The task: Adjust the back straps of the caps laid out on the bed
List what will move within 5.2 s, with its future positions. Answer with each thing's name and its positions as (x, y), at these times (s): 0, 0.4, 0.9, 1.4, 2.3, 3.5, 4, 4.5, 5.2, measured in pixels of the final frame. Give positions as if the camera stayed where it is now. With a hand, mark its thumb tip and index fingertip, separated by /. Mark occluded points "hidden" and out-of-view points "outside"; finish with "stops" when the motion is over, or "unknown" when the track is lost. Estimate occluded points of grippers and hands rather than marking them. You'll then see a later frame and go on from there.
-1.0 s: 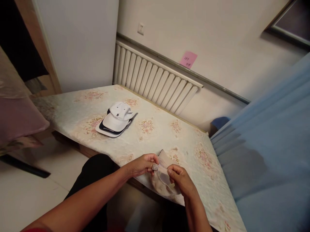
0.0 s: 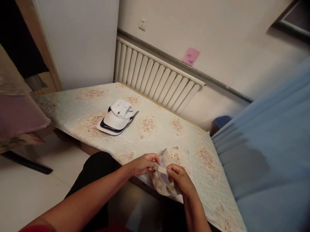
right hand: (167, 168)/(168, 176) (166, 168)/(167, 175) (165, 170)/(165, 175) (165, 169)/(166, 176) (164, 170)/(166, 176) (164, 171)/(162, 170) stops

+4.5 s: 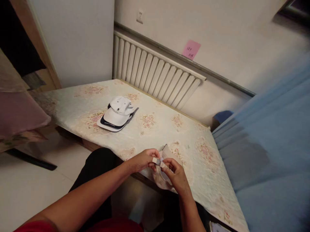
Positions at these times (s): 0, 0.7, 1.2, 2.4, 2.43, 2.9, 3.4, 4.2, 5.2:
left hand: (158, 163)/(159, 159) (160, 164)/(161, 159) (161, 156)/(160, 161) (159, 155)/(155, 156) (159, 155)/(155, 156) (160, 152)/(155, 153) (164, 157)/(160, 156) (164, 162)/(162, 162) (164, 163)/(163, 162)
right hand: (163, 167)/(163, 162) (163, 167)/(162, 163) (161, 168)/(160, 162) (177, 173)/(175, 170) (177, 174)/(175, 170) (177, 173)/(174, 170) (173, 172)/(172, 168) (170, 167)/(170, 163) (167, 165)/(168, 169)

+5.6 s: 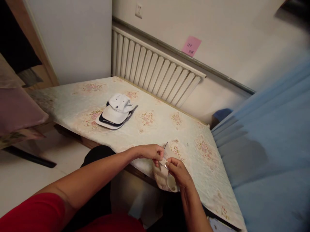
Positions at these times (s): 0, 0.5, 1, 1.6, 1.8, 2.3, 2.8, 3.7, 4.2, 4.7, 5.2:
beige baseball cap: (165, 172) (164, 169) (168, 145) (160, 147) (160, 148) (158, 149) (162, 150) (169, 155) stops
left hand: (163, 161)/(161, 159) (164, 152)/(164, 151) (151, 140)/(152, 142) (151, 153)/(148, 153) (151, 152)/(147, 151) (151, 157)/(146, 158) (155, 155)/(152, 152) (156, 157)/(156, 153) (155, 157)/(154, 154) (158, 159)/(157, 156) (158, 161)/(155, 158)
right hand: (165, 163)/(166, 166) (165, 160)/(164, 162) (176, 140)/(176, 142) (149, 152)/(151, 156) (149, 152)/(151, 158) (160, 144)/(158, 143) (169, 145)/(169, 146) (165, 152)/(166, 149) (159, 158)/(161, 159) stops

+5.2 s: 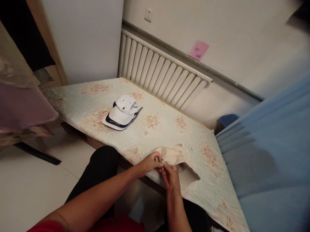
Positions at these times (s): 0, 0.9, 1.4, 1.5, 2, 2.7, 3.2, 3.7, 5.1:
left hand: (165, 165)/(161, 161) (162, 161)/(159, 163) (159, 164)/(157, 162) (159, 164)/(157, 162) (162, 165)/(159, 163) (159, 165)/(157, 164) (159, 166)/(156, 164) stops

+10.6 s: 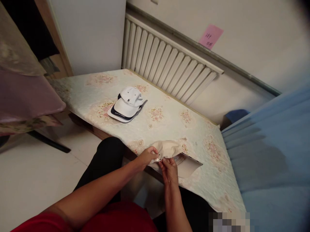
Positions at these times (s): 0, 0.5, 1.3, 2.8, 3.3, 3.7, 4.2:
left hand: (159, 156)/(157, 154) (159, 157)/(158, 154) (162, 164)/(160, 159) (150, 142)/(149, 145) (148, 141)/(147, 142) stops
right hand: (163, 158)/(166, 156) (164, 158)/(165, 159) (170, 155)/(172, 158) (172, 155)/(170, 153) (171, 154)/(168, 152) (170, 153)/(167, 152) (170, 149)/(167, 148)

